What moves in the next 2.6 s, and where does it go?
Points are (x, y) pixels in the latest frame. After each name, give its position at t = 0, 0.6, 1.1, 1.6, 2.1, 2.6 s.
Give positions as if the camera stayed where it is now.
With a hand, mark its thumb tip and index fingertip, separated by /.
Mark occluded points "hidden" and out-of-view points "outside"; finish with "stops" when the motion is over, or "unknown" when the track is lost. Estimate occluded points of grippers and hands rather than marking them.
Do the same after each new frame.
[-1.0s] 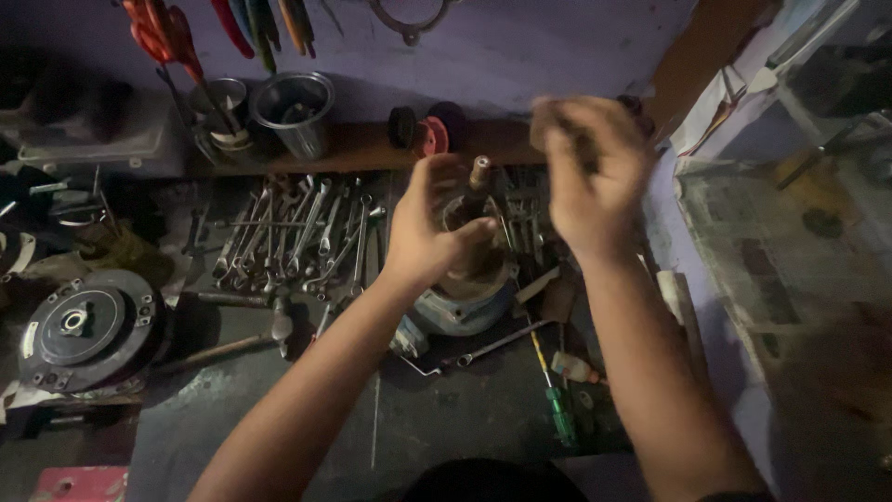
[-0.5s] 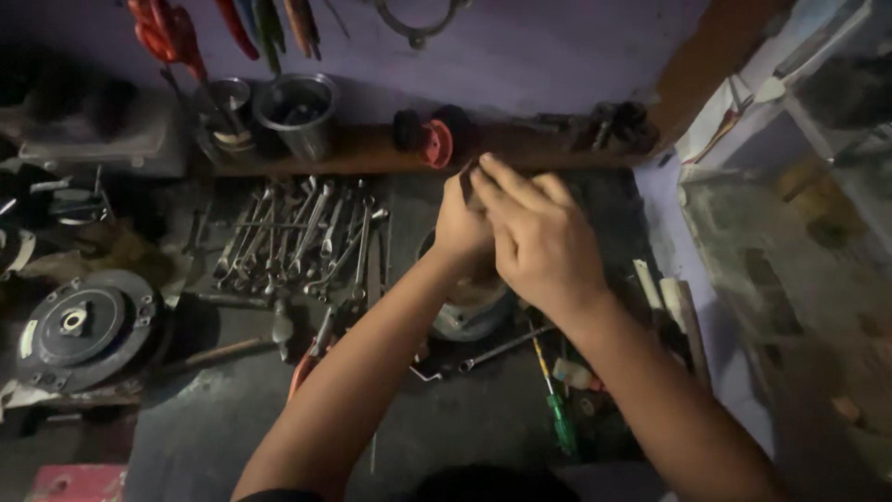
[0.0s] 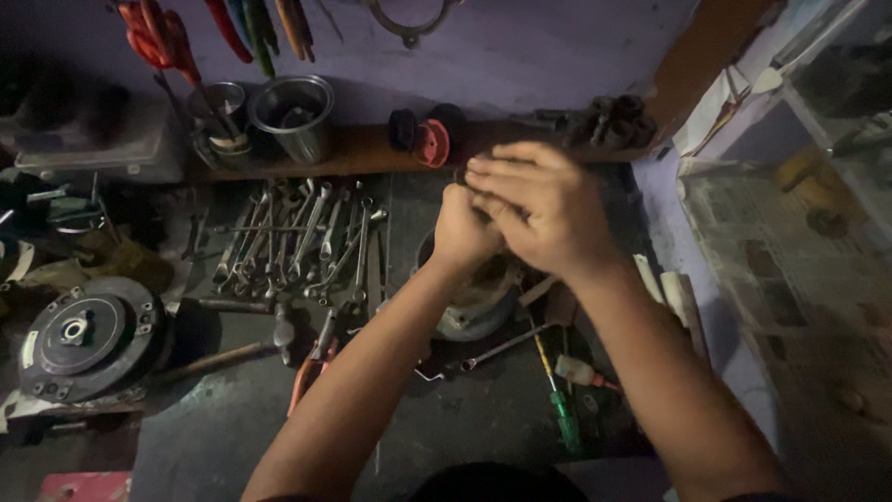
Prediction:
small brown sandpaper piece: (471, 181) (487, 181) (485, 174) (495, 194) (474, 174) (466, 180)
left hand: (519, 202)/(511, 194) (519, 190)/(507, 177) (517, 189)/(503, 170) (511, 186)/(501, 184) (511, 200)/(522, 194) (510, 202)/(518, 187)
right hand: (479, 190)/(472, 174) (499, 175)/(493, 163) (508, 184)/(489, 169) (501, 235)/(481, 220) (495, 207)/(468, 164) (482, 203)/(467, 164)

